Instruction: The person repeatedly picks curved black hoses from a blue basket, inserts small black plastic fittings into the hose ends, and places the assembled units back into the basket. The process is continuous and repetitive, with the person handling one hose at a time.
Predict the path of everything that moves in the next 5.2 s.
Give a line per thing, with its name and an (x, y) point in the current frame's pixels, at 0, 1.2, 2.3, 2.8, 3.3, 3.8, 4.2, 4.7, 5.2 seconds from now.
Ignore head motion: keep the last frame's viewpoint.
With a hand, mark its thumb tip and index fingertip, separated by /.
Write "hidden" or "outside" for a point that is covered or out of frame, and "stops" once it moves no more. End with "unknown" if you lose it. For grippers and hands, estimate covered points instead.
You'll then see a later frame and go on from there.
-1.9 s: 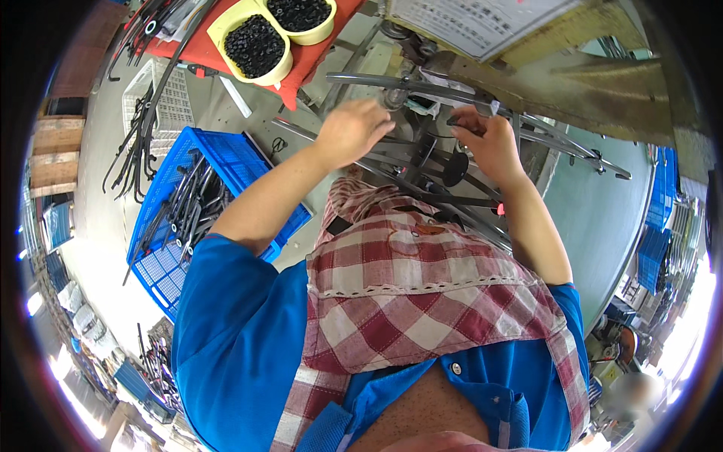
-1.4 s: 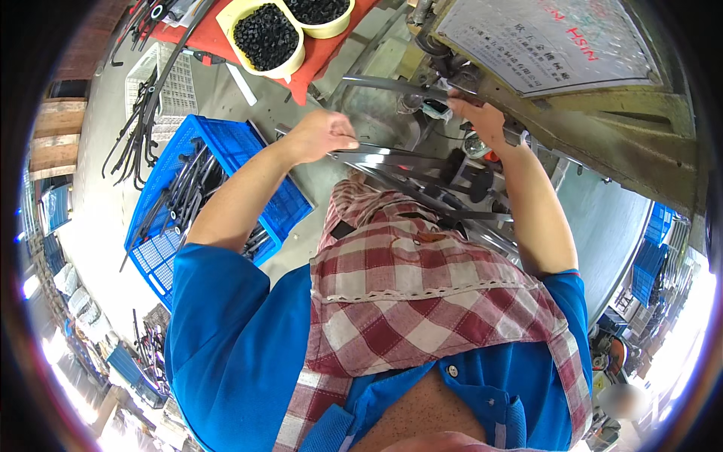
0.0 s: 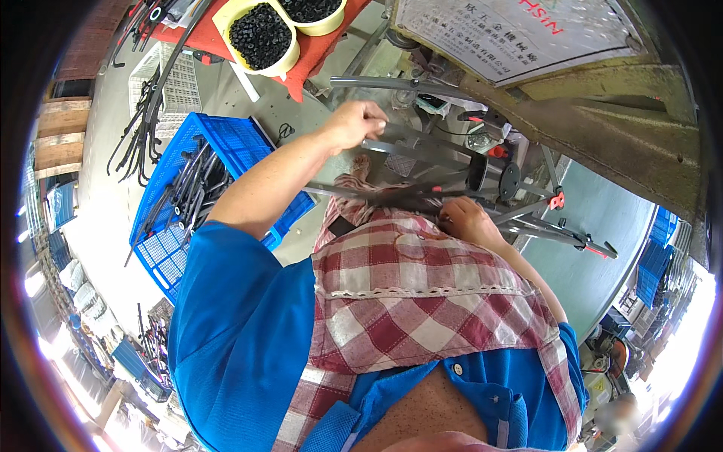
folding metal frame with curved tubes and red clips: (486, 172) (467, 163) (476, 174) (472, 165) (493, 164) (500, 184) (499, 186) (502, 198) (576, 251)
left hand: (386, 122)/(387, 121) (431, 85)/(426, 79) (409, 117)/(405, 117) (423, 84)/(416, 83) (425, 89)/(407, 109) (453, 100)/(445, 130) (463, 108)/(452, 136) (478, 118)/(478, 115) (573, 245)/(576, 217)
right hand: (447, 222)/(447, 214) (433, 81)/(443, 57) (431, 94)/(430, 86) (472, 144)/(473, 137) (484, 218)/(509, 207) (453, 240)/(481, 232) (450, 235)/(478, 228) (453, 249)/(475, 237) (546, 283)/(562, 277)

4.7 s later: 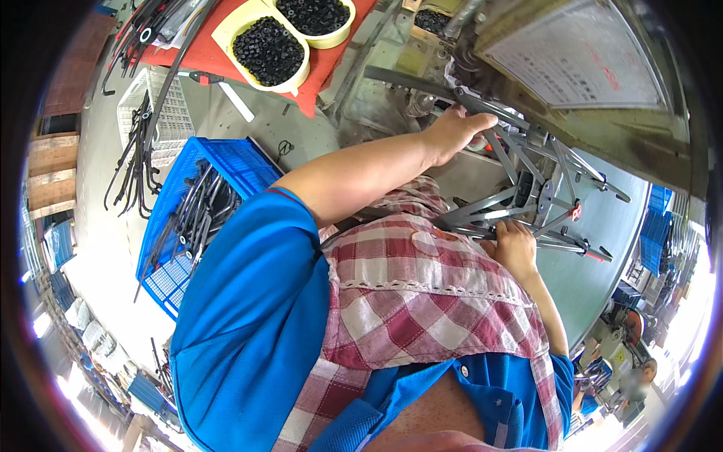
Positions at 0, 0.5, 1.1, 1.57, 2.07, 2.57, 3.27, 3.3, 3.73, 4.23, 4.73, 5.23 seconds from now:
folding metal frame with curved tubes and red clips: (522, 190) (590, 229) hidden hidden hidden hidden hidden hidden hidden hidden (604, 156) (604, 156)
long curved black tube assembly: hidden hidden hidden hidden hidden hidden hidden hidden (266, 269) (247, 283) (357, 225) (451, 187)
left hand: (496, 119)/(492, 116) (589, 223)/(587, 197) (423, 170)/(422, 164) (323, 182)/(324, 179) (341, 209)/(341, 202) (339, 242)/(340, 240) (269, 269)/(265, 262) (268, 267)/(263, 259) (271, 260)/(264, 253) (260, 278)/(245, 264) (372, 258)/(363, 212) (401, 190)/(395, 181)
right hand: (481, 243)/(500, 229) (565, 263)/(578, 255) (511, 64)/(511, 55) (487, 44)/(490, 40) (502, 25)/(505, 17) (485, 48)/(487, 48) (525, 80)/(525, 83) (530, 79)/(528, 84) (534, 75)/(544, 82) (417, 193)/(424, 183) (388, 205)/(388, 192) (546, 183)/(548, 180)

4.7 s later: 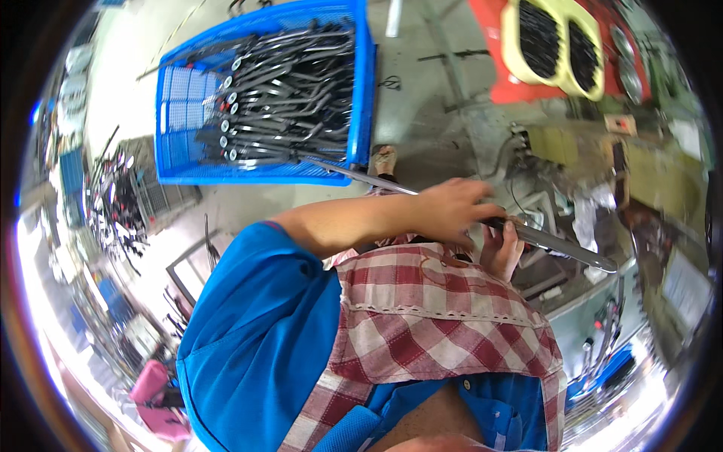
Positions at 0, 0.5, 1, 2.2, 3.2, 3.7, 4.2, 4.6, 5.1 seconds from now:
long curved black tube assembly: (474, 215) (534, 251) (594, 222) (590, 202) (563, 200) (571, 192) (566, 183) (564, 181) (573, 173)
left hand: (470, 251)/(501, 214) (495, 217)/(497, 206) (570, 178)/(572, 161) (577, 188)/(576, 171) (591, 129)/(590, 128) (597, 129)/(595, 127) (544, 52)/(542, 52) (545, 54)/(542, 55) (574, 92)/(578, 94)
right hand: (509, 225)/(509, 214) (565, 301)/(566, 301) (581, 326)/(582, 328) (589, 323)/(589, 324) (574, 288)/(577, 294) (571, 261)/(581, 266) (567, 254)/(572, 257) (564, 245)/(569, 252) (571, 225)/(578, 233)

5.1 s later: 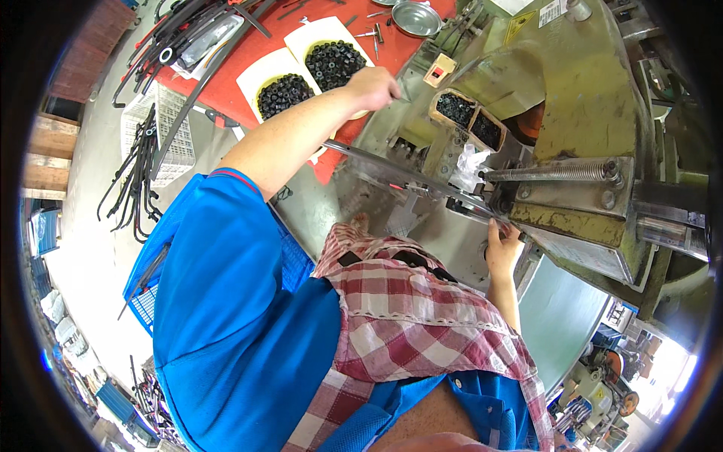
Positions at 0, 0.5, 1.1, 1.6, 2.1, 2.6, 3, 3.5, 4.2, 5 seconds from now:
left hand: (389, 102)/(396, 96) (473, 122)/(467, 119) (484, 128)/(477, 131) (452, 142)/(448, 143) (371, 187)/(372, 182) (381, 199)/(382, 193) (377, 208)/(378, 203) (376, 216)/(375, 212) (370, 222)/(369, 218) (340, 325)/(333, 319)
right hand: (492, 223)/(506, 219) (486, 224)/(493, 219) (480, 221)/(488, 209) (499, 138)/(498, 133) (492, 139)/(487, 129) (474, 114)/(462, 100) (463, 108)/(450, 93) (469, 116)/(456, 105) (467, 111)/(463, 91) (381, 295)/(372, 287)

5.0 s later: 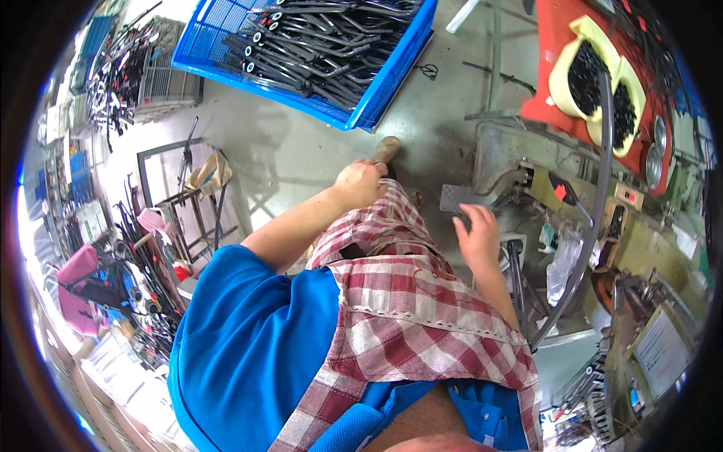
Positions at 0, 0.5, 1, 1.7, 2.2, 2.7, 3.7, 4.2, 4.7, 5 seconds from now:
folding metal linkage with black disc and red clips: hidden hidden hidden hidden hidden hidden hidden (301, 396) (315, 390) (313, 396)
blue plastic basket of black tubes: (311, 47) (324, 52) (322, 54) (352, 38) (338, 42) (331, 49) (347, 23) (426, 67) stops
left hand: (383, 186)/(383, 175) (307, 123)/(297, 132) (308, 113)/(307, 117) (400, 97)/(404, 110) (311, 108)/(318, 89) (296, 101)/(305, 93) (337, 101)/(341, 98) (379, 130)/(381, 130) (382, 247)/(388, 242) (396, 332)/(394, 329)
right hand: (459, 220)/(464, 207) (358, 129)/(370, 130) (341, 135)/(342, 135) (456, 101)/(459, 109) (449, 90)/(459, 102) (458, 85)/(473, 98) (431, 254)/(432, 257) (349, 342)/(348, 342) (308, 373)/(309, 379) (310, 367)/(311, 371)

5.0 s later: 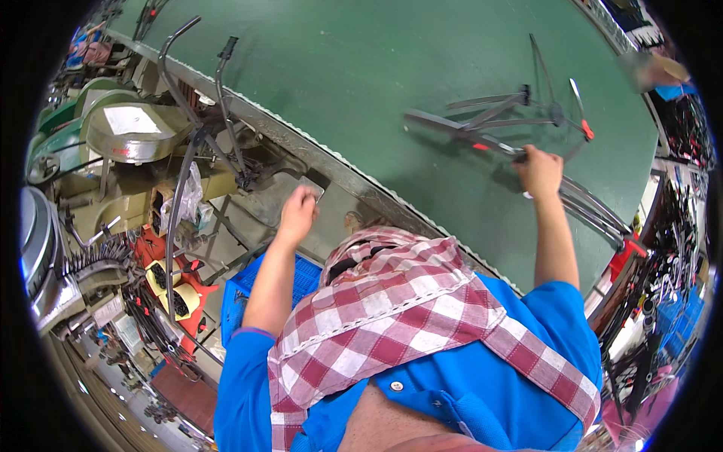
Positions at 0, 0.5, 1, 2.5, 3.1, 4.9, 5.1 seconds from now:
long curved black tube assembly: (190, 153) (190, 153) (190, 153) (203, 204) (202, 203) (187, 231) (186, 247)
folding metal linkage with black disc and red clips: (529, 147) (444, 188) (398, 211) (175, 307) (165, 300) (166, 301) (168, 293)
left hand: (312, 198)/(316, 200) (373, 176)/(362, 177) (379, 185)/(370, 190) (169, 276)/(166, 270) (173, 256)/(173, 253) (174, 244)/(177, 237) (165, 216)/(167, 214)
right hand: (518, 163)/(525, 152) (503, 125)/(524, 117) (479, 139)/(502, 156) (199, 253)/(209, 242) (187, 242)/(196, 232) (183, 243)/(195, 232) (186, 240)/(198, 225)

